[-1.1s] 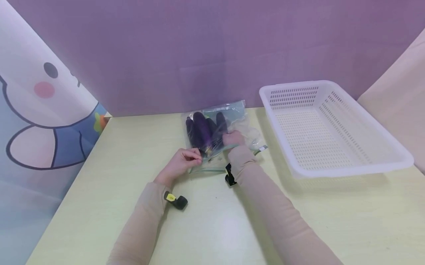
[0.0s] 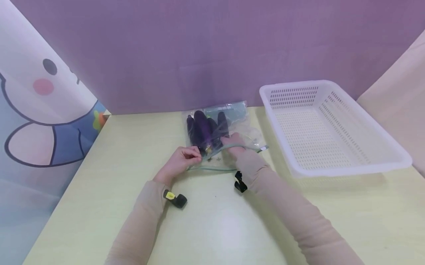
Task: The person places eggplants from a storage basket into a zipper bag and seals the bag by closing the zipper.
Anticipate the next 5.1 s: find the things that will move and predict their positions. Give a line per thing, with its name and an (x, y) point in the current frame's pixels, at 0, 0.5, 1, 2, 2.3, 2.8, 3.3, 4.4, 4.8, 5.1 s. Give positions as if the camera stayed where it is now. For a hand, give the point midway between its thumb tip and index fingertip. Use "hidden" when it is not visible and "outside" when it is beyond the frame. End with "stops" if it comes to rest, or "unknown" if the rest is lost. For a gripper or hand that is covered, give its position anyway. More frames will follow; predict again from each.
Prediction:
left hand: (201, 160) (200, 160) (201, 160) (201, 161) (203, 162) (206, 172) (203, 177) (188, 160) (181, 156) (181, 155)
right hand: (226, 136) (224, 142) (228, 148) (227, 164) (231, 166) (235, 162) (242, 155) (248, 161) (247, 155) (248, 148)

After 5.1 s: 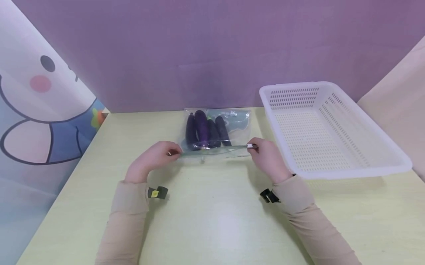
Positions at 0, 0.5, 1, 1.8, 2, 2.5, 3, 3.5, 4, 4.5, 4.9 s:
left hand: (179, 155) (187, 150) (214, 148) (239, 143) (240, 145) (241, 146) (242, 148) stops
right hand: (247, 148) (248, 149) (249, 146) (248, 146) (248, 146) (247, 148) (247, 148) (247, 149) (248, 151) (252, 152) (255, 152)

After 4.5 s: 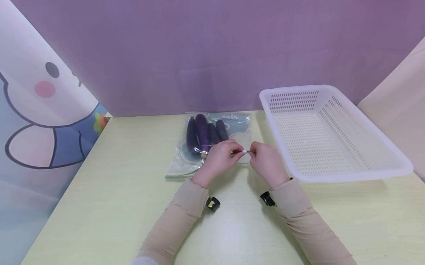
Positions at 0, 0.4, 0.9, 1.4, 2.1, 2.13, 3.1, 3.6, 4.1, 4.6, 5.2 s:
left hand: (243, 152) (243, 153) (243, 154) (240, 155) (237, 156) (237, 156) (231, 159) (232, 158) (232, 160) (231, 161) (228, 161)
right hand: (252, 154) (255, 154) (257, 155) (256, 154) (256, 155) (256, 156) (256, 155) (243, 154) (245, 157) stops

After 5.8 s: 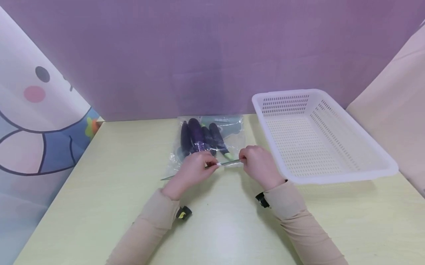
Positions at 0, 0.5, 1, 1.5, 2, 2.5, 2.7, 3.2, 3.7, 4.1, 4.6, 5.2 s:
left hand: (217, 166) (214, 167) (211, 167) (209, 169) (208, 169) (206, 169) (206, 169) (204, 170) (202, 172) (199, 174) (195, 175) (192, 175)

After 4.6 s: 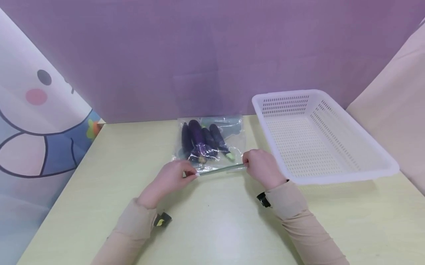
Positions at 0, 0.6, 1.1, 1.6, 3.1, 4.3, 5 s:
left hand: (195, 177) (193, 176) (191, 177) (189, 178) (181, 177) (176, 177) (174, 178)

